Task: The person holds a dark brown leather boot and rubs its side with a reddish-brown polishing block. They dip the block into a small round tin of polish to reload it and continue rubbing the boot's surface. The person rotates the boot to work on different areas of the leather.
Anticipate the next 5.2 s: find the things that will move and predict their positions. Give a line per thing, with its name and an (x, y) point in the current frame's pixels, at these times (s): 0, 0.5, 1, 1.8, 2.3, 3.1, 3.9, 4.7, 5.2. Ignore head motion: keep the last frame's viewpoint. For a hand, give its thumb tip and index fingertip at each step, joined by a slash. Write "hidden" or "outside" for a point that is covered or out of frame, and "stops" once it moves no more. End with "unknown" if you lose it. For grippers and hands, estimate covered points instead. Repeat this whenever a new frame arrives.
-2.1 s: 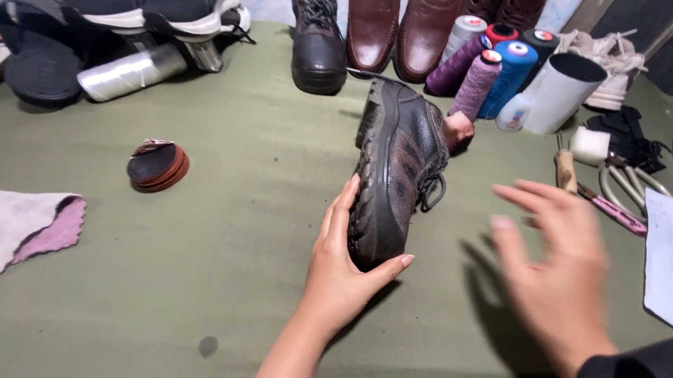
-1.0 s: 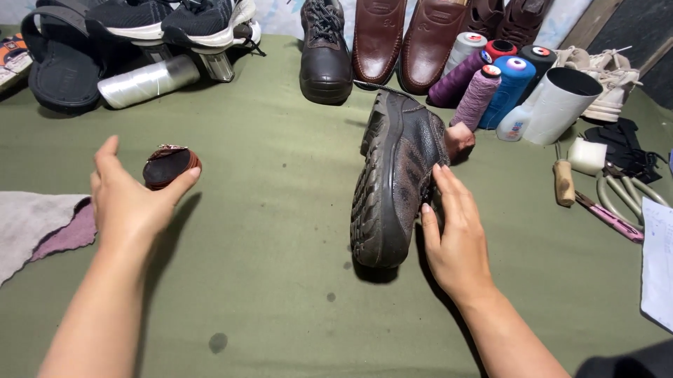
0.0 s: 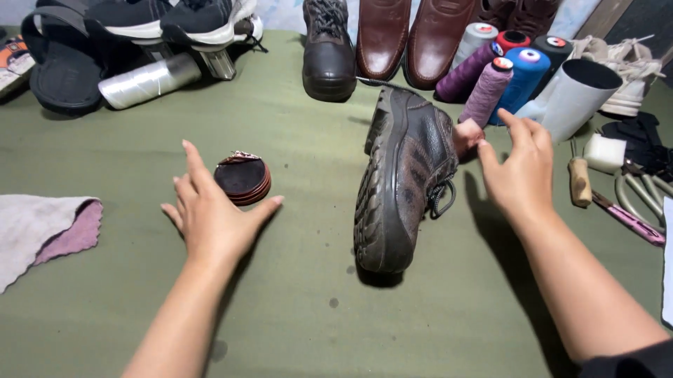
reddish-brown polishing sponge block: (468, 135) (498, 151) (474, 176) (471, 184) (468, 186) (471, 187) stops
left hand: (281, 199)/(183, 145) (426, 268)/(362, 183) (423, 271)/(363, 183) stops
right hand: (485, 144)/(503, 110) (484, 172)/(531, 145) (456, 194)/(499, 168) (451, 187)/(496, 172) (450, 186)/(496, 177) (453, 186)/(498, 179) (458, 183)/(500, 179) stops

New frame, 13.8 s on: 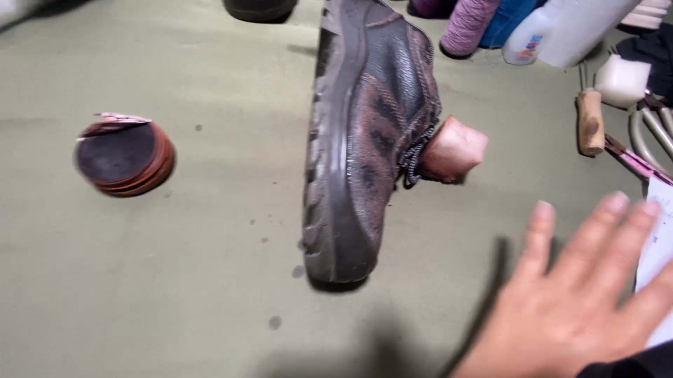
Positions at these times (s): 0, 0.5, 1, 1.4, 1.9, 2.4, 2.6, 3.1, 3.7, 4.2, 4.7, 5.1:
dark brown leather boot: (363, 136) (401, 129) (367, 126) (365, 125) stops
reddish-brown polishing sponge block: (453, 150) (453, 150) (453, 150) (439, 169) (429, 213) (440, 202) (418, 197) (416, 221) (418, 216) (412, 223) (418, 228) (424, 197)
left hand: (660, 311)/outside (423, 245)/(334, 116) (394, 256)/(294, 136) (389, 268)/(295, 141) (387, 272)/(293, 138) stops

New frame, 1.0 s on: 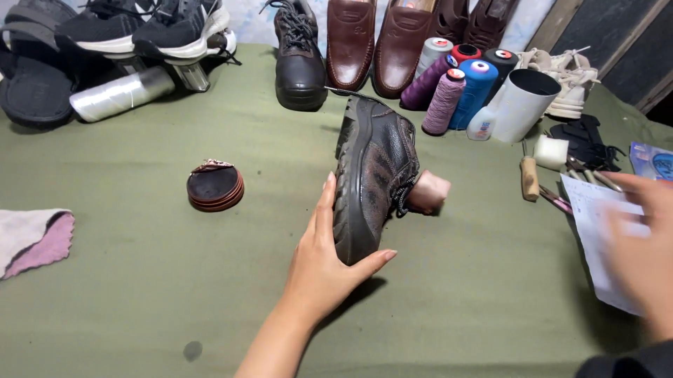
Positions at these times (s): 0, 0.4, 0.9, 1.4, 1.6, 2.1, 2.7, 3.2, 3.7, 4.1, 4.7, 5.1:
reddish-brown polishing sponge block: (428, 192) (417, 196) (401, 198) (408, 196) (398, 198) (396, 205) (398, 205) (394, 206) (396, 205) (402, 199) stops
left hand: (391, 254)/(328, 176) (387, 261)/(329, 179) (386, 267)/(327, 177) stops
right hand: (609, 207)/(606, 179) (411, 196)/(426, 179) (398, 195)/(423, 172) (406, 192)/(427, 174) (398, 191)/(412, 176) (394, 200)/(412, 180) (393, 201)/(408, 185) (391, 207)/(407, 186) (398, 198)/(403, 183) (408, 185)/(399, 190) (412, 185)/(402, 199) (414, 185)/(403, 198)

